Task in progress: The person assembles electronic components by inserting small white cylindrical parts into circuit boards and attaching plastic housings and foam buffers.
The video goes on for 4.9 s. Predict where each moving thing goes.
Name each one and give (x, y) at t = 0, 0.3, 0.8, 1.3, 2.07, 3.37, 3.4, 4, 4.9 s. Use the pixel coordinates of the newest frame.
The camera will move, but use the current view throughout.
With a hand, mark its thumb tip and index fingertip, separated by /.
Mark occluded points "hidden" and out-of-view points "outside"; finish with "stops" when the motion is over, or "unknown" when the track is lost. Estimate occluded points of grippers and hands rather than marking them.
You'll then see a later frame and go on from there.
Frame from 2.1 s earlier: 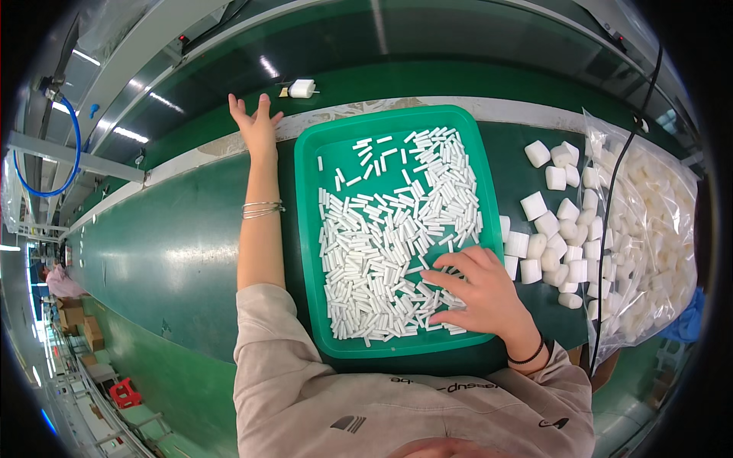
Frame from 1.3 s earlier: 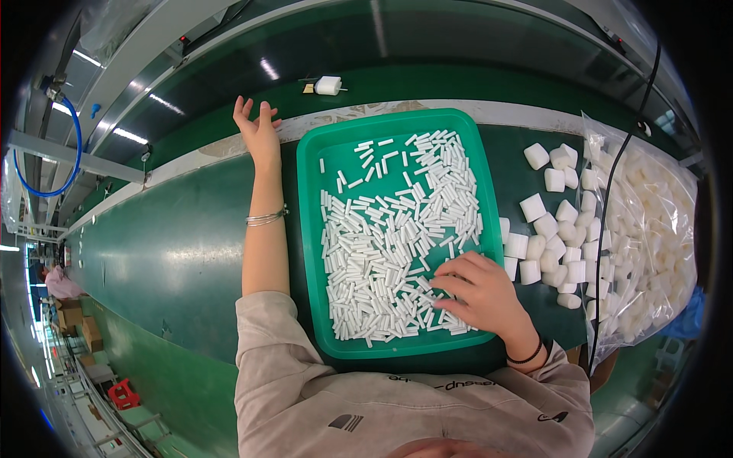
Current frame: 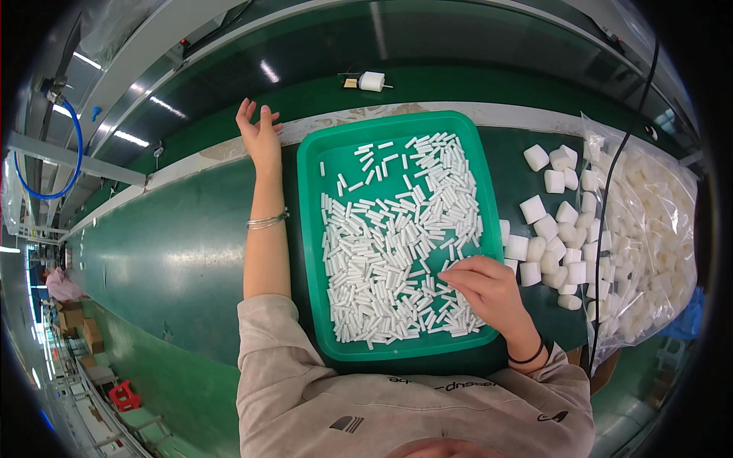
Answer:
circuit board assembly with thin rod: (158, 150) (158, 150) (158, 150) (158, 150) (185, 124) (422, 226) (423, 228) (424, 243) (422, 245)
small white tube: hidden hidden hidden (447, 267) (452, 261) (479, 261) stops

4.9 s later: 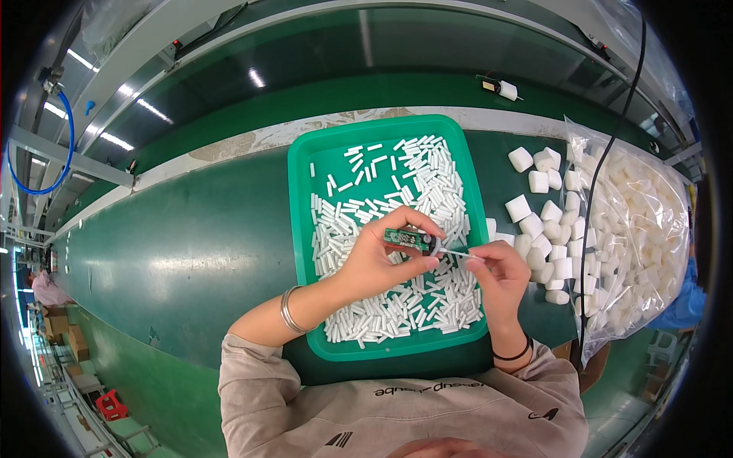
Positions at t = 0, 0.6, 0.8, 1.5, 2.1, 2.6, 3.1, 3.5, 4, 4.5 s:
circuit board assembly with thin rod: (412, 240) (428, 253) (428, 260) (432, 257) (428, 247) (428, 248) (429, 255) (424, 249) (412, 224) (412, 227)
white foam buffer: (518, 208) (518, 208) (518, 208) (518, 208) (518, 208) (518, 208) (518, 208) (518, 208) (514, 199) (478, 229)
small white tube: (467, 256) (455, 271) (458, 268) (459, 268) (452, 263) (453, 266) (455, 269) (461, 260) (458, 233) (462, 238)
left hand: (434, 264)/(437, 234) (443, 280)/(447, 219) (444, 286)/(452, 240) (441, 285)/(451, 225) (440, 275)/(442, 211) (437, 275)/(442, 218) (442, 281)/(448, 230) (439, 273)/(443, 243) (431, 247)/(426, 215) (432, 251)/(425, 216)
right hand: (467, 264)/(474, 253) (451, 277)/(460, 271) (458, 275)/(468, 268) (458, 273)/(469, 266) (458, 272)/(467, 266) (457, 275)/(466, 266) (452, 276)/(459, 265) (466, 269)/(466, 253) (513, 211)/(522, 192) (474, 241)/(485, 213)

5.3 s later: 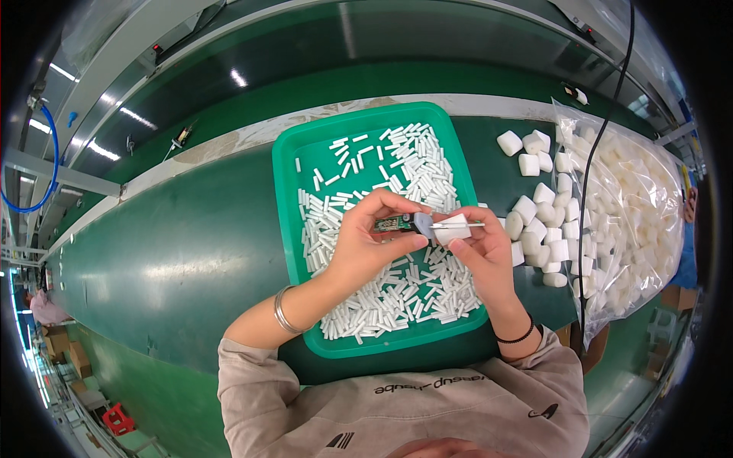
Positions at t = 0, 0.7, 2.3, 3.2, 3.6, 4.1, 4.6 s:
circuit board assembly with thin rod: (401, 223) (397, 239) (408, 65) stops
circuit board assembly with sleeved rod: hidden hidden hidden (451, 191) (462, 210) (503, 222) (423, 188)
dark plastic housing: hidden hidden (660, 198) (404, 176) (357, 173) (432, 144) (429, 244)
white foam buffer: (451, 229) (442, 246) (414, 52) stops
left hand: (422, 243)/(414, 213) (408, 261)/(395, 226) (269, 94)/(263, 74) (404, 191)/(423, 147) (357, 202)/(358, 144) (372, 146)/(428, 128) (429, 272)/(445, 229)
right hand: (450, 244)/(454, 212) (435, 269)/(463, 232) (658, 197)/(665, 190) (455, 132)/(389, 149) (471, 146)/(408, 182) (532, 171)/(497, 200) (448, 137)/(385, 138)

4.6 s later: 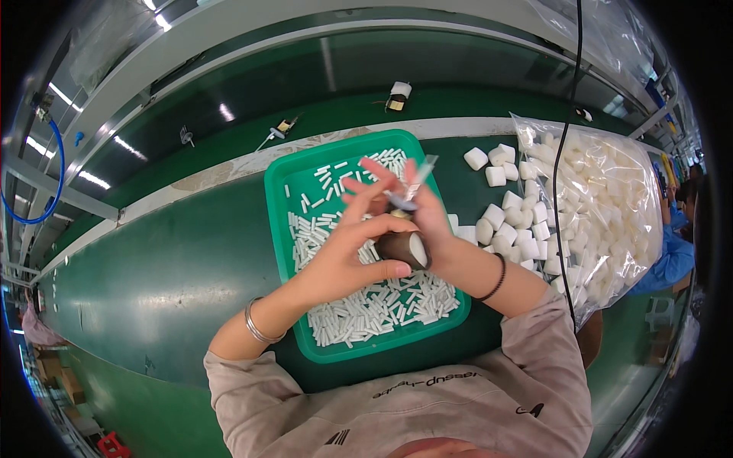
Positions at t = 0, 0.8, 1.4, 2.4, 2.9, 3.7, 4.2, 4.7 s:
circuit board assembly with thin rod: (282, 128) (308, 120) (330, 139) (349, 212) (349, 221) (366, 242) (369, 262) (363, 253)
circuit board assembly with sleeved rod: (401, 207) (187, 264) stops
dark plastic housing: (402, 248) (255, 283) (201, 293) stops
white foam buffer: hidden hidden hidden (491, 217) (491, 217) (491, 217) (491, 217) (465, 230)
small white tube: hidden hidden hidden (400, 255) (407, 251) (418, 247) (409, 258) (410, 254)
left hand: (406, 274)/(415, 236) (274, 160)/(256, 136) (356, 146)/(340, 119) (353, 226)/(365, 204) (371, 234)/(370, 202) (390, 261)/(380, 234) (396, 278)/(387, 253) (386, 271)/(375, 252)
right hand: (415, 159)/(363, 164) (316, 112)/(321, 94) (393, 262)/(389, 260) (405, 262)/(400, 253) (413, 258)/(411, 252) (420, 250)/(415, 245) (416, 261)/(416, 254) (457, 234)/(452, 217)

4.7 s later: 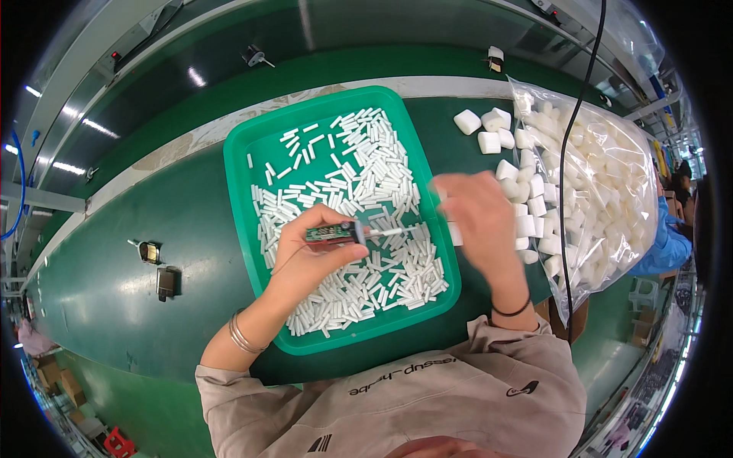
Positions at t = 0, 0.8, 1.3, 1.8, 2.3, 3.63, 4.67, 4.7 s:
circuit board assembly with thin rod: (334, 234) (320, 232) (339, 249) (357, 251) (248, 70) (394, 40) stops
circuit board assembly with thin rod: (254, 55) (254, 55) (254, 55) (254, 55) (254, 55) (352, 212) (321, 245) (317, 238)
white foam buffer: (457, 202) (387, 238) (395, 241) (404, 253) (265, 82) (411, 48) stops
small white tube: hidden hidden hidden hidden hidden (417, 210) (363, 232) (362, 226)
left hand: (364, 251)/(350, 229) (349, 249)/(335, 213) (368, 267)/(356, 235) (380, 269)/(380, 241) (256, 82)/(228, 50) (366, 234)/(391, 213) (343, 261)/(333, 232) (338, 252)/(328, 227)
right hand: (447, 206)/(441, 188) (394, 248)/(387, 213) (395, 258)/(411, 221) (389, 275)/(411, 255) (383, 278)/(370, 254) (426, 214)/(422, 202) (450, 201)/(458, 181) (467, 187)/(476, 169)

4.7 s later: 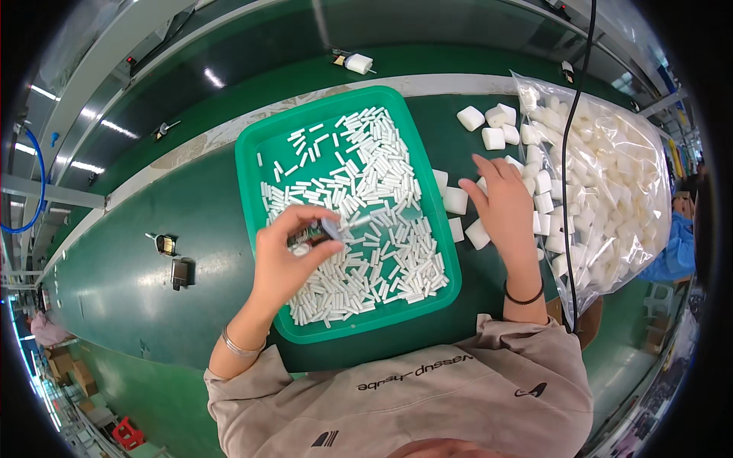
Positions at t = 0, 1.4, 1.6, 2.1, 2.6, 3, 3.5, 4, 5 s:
circuit board assembly with thin rod: (316, 231) (341, 226) (208, 121) (168, 137) (189, 121) stops
circuit board assembly with thin rod: (163, 129) (163, 129) (163, 129) (207, 98) (325, 139) (341, 206) (374, 229) (376, 238) (325, 208)
white foam buffer: hidden (380, 222) (231, 106) (216, 106) (191, 106) stops
small white tube: hidden hidden hidden hidden (411, 222) (409, 220) (402, 234) (395, 225) (380, 205)
left hand: (340, 246)/(329, 221) (371, 244)/(367, 219) (225, 123)/(214, 112) (213, 109)/(202, 94) (341, 181)/(324, 147) (356, 221)/(341, 193) (372, 248)/(378, 228) (374, 255)/(387, 224) (357, 229)/(336, 198)
right hand: (469, 183)/(478, 165) (383, 265)/(438, 172) (386, 268)/(385, 228) (393, 278)/(390, 273) (412, 229)/(408, 220) (414, 224)/(412, 219) (401, 242)/(400, 232) (399, 251)/(400, 238) (403, 231)/(411, 196)

